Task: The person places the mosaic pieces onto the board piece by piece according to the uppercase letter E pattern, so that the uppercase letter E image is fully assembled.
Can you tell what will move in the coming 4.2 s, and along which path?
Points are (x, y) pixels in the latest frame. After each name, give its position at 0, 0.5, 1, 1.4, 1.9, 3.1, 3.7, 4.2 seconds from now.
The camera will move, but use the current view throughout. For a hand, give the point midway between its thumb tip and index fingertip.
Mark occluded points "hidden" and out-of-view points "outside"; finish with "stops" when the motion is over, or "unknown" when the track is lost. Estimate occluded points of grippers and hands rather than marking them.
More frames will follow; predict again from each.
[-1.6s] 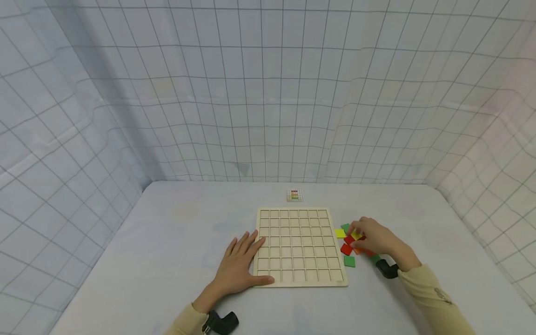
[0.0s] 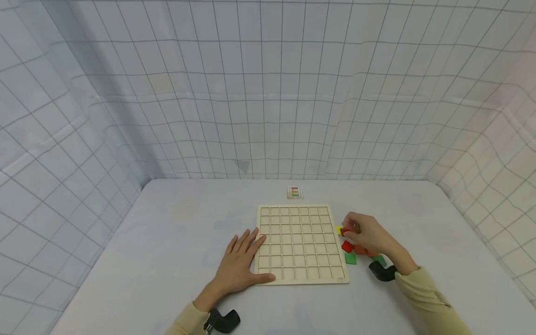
red square tile: (345, 231) (301, 221) (285, 219) stops
right hand: (335, 234) (292, 222) (278, 217) (279, 218) (281, 227) (345, 244) (337, 246) (338, 246)

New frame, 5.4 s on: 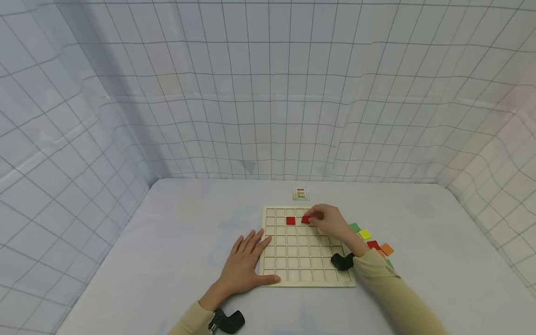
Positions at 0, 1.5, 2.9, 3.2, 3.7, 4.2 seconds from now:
right hand: (299, 219) (312, 237) (359, 245) (359, 245) (359, 244) (356, 242)

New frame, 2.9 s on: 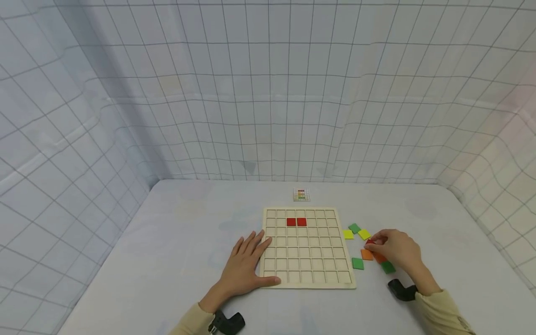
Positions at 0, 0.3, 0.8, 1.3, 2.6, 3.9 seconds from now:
red square tile: (374, 242) (371, 242) (370, 241) (370, 242) (312, 221) (311, 222)
right hand: (360, 246) (360, 246) (359, 245) (357, 243) (305, 220) (320, 235)

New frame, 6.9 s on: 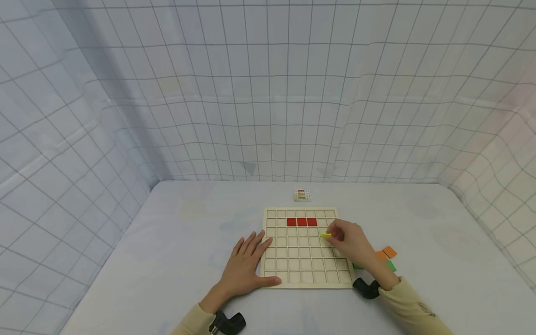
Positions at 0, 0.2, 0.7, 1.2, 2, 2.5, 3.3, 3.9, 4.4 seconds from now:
yellow square tile: (326, 235) (312, 234) (292, 231) stops
right hand: (318, 238) (305, 235) (286, 229) (286, 230) (289, 240) (316, 250) (357, 253) (356, 249) (355, 249)

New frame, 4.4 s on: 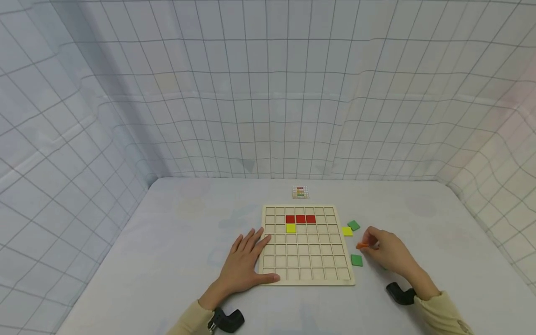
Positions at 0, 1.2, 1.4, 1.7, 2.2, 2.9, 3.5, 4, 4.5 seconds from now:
orange square tile: (363, 246) (299, 239) (293, 238) stops
right hand: (354, 247) (292, 238) (288, 237) (285, 235) (285, 239) (295, 250) (351, 247) (370, 253) (358, 249)

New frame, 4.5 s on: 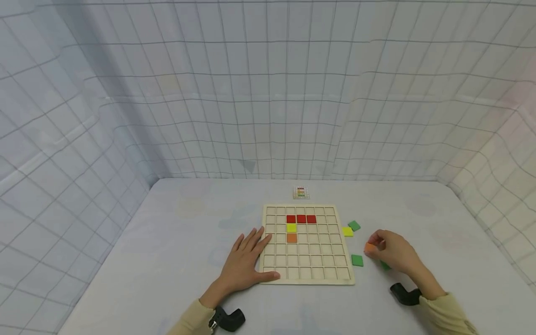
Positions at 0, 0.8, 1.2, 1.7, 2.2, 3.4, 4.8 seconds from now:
orange square tile: (370, 248) (340, 238) (310, 239) (303, 238) stops
orange square tile: (391, 247) (391, 247) (391, 247) (391, 247) (391, 247) (391, 247) (380, 239)
right hand: (358, 249) (328, 239) (302, 239) (295, 236) (297, 238) (369, 241) (368, 242)

